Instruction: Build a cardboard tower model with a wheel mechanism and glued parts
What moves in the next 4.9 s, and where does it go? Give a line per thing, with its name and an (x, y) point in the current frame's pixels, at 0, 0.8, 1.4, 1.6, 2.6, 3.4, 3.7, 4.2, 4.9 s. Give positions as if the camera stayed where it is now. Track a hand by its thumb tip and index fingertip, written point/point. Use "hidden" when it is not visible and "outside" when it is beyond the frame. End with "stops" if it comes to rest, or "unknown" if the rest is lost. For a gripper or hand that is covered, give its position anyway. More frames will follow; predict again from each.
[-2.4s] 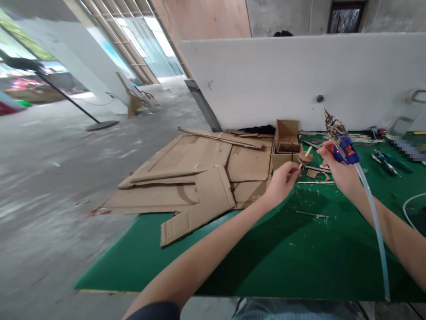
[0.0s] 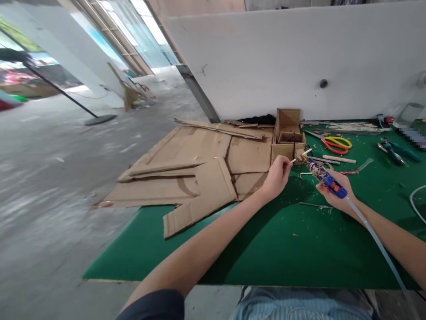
blue hot glue gun: (330, 181) (330, 181) (330, 180) (330, 181) (328, 166) (326, 173) stops
wooden stick with cardboard wheel: (297, 159) (296, 159) (296, 159) (296, 158) (293, 156) (327, 147) (358, 146) (375, 142) (369, 149)
left hand: (290, 164)/(289, 167) (289, 164)/(289, 167) (288, 164)/(289, 167) (288, 164)/(290, 167) (286, 162)/(289, 166) (318, 167)/(320, 164) (328, 166)/(326, 159) (274, 135)/(268, 132) (276, 134)/(278, 140)
right hand: (316, 184)/(323, 187) (316, 183)/(323, 186) (316, 183)/(324, 185) (316, 183)/(324, 186) (323, 172)/(326, 164) (326, 167)/(320, 166) (351, 145)/(346, 150) (373, 151)/(371, 153) (373, 153)/(370, 155)

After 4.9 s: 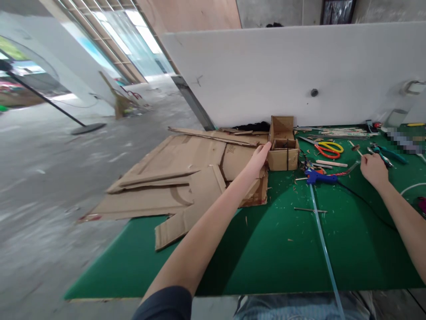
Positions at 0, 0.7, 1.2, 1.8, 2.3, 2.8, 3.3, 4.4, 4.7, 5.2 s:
wooden stick with cardboard wheel: (359, 153) (361, 159) (360, 159) (362, 161) (365, 164) stops
cardboard tower model: (283, 144) (283, 144) (281, 139) (278, 131) (278, 138) (282, 136) (283, 98) (246, 74) (234, 71) (253, 69)
black cord: (288, 158) (288, 158) (288, 158) (288, 158) (288, 154) (288, 149) (289, 144) (285, 150) (262, 198) (272, 153)
right hand: (363, 156)/(361, 159) (361, 160)/(362, 159) (364, 160)/(365, 155) (338, 157)/(329, 148) (286, 164)/(283, 152) (292, 165)/(283, 167) (297, 154)/(291, 151) (283, 169)/(280, 162) (273, 241)/(258, 226) (278, 165)/(271, 149)

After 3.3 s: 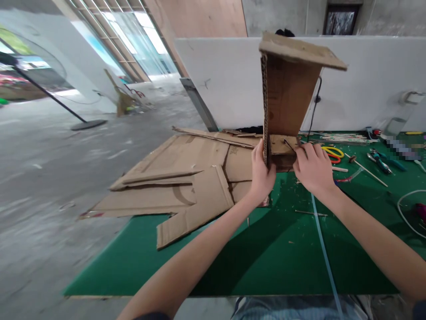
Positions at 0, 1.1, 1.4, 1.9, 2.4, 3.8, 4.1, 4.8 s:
cardboard tower model: (290, 105) (256, 81) (245, 78) (264, 77) (268, 77) (305, 79) (308, 84) (239, 79)
black cord: (292, 148) (288, 153) (266, 199) (276, 156) (289, 183) (330, 160) (327, 156) (299, 137)
left hand: (270, 164)/(266, 141) (260, 148)/(250, 127) (250, 144)/(239, 124) (262, 148)/(254, 128) (263, 146)/(252, 127) (268, 149)/(261, 127) (267, 149)/(260, 130) (257, 139)/(240, 125)
right hand: (300, 157)/(294, 154) (286, 171)/(284, 165) (277, 239)/(262, 225) (282, 168)/(275, 152) (274, 159)/(275, 145) (273, 160)/(274, 154) (271, 163)/(272, 154) (273, 167)/(270, 147)

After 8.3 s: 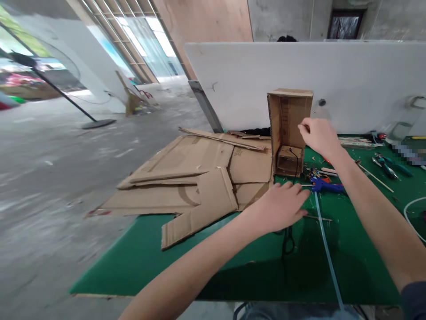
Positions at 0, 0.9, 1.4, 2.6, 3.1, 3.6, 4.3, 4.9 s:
blue hot glue gun: (325, 186) (325, 186) (325, 186) (325, 186) (325, 186) (325, 186) (338, 171) (340, 157)
cardboard tower model: (289, 133) (289, 133) (289, 133) (289, 133) (289, 133) (289, 133) (298, 137) (293, 145)
black cord: (288, 238) (255, 114) (305, 156) (322, 154) (332, 186) (341, 218) (343, 202) (341, 180)
left hand: (304, 216)/(306, 198) (261, 114)/(259, 121) (299, 145)/(290, 143) (256, 144)/(252, 150) (244, 146)/(239, 150) (285, 150)/(280, 140) (280, 149)/(282, 147) (287, 153)/(289, 147)
right hand: (302, 124)/(301, 130) (308, 141)/(308, 141) (300, 140)/(297, 144) (370, 97)/(358, 123) unknown

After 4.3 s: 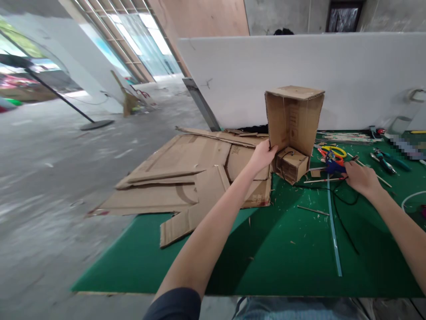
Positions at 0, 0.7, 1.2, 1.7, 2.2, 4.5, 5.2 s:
blue hot glue gun: (335, 167) (337, 153) stops
cardboard tower model: (294, 133) (290, 142) (293, 143) stops
black cord: (339, 197) (338, 176) (311, 186) (288, 204) stops
plain wooden stick: (322, 180) (322, 180) (322, 178) (323, 175) (324, 168) (358, 216) (367, 208)
left hand: (276, 146)/(279, 144) (284, 150)/(286, 143) (288, 149)/(289, 146) (288, 153)/(288, 151) (320, 161)/(304, 119) (359, 202)/(361, 216) (318, 218)/(321, 214)
right hand: (345, 173)/(347, 170) (338, 146)/(341, 147) (311, 192)/(309, 188) (325, 185)/(322, 186) (325, 156)/(323, 159) (373, 237)/(366, 208) (376, 218)/(370, 206)

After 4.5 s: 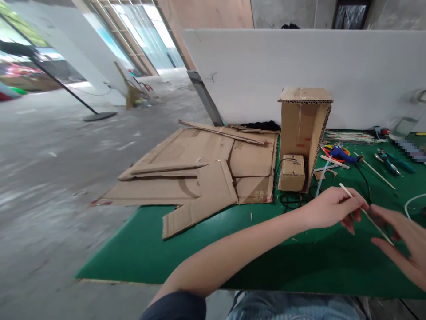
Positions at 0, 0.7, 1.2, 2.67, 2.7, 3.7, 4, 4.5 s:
plain wooden stick: (366, 214) (371, 208) (349, 228) stops
thin metal rod: hidden hidden (360, 223) (298, 159) (298, 159) (296, 170) stops
left hand: (365, 201)/(366, 216) (320, 216)/(324, 213) (366, 233)/(359, 228) (293, 166)/(297, 168) (293, 166)/(297, 168) (269, 146)/(266, 145) (288, 169)/(286, 170) (293, 170)/(294, 168)
right hand: (377, 238)/(370, 208) (379, 219)/(373, 206) (366, 209)/(359, 192) (307, 172)/(311, 179) (307, 172)/(311, 179) (305, 181)/(311, 187) (300, 180)/(308, 189) (302, 179)/(313, 186)

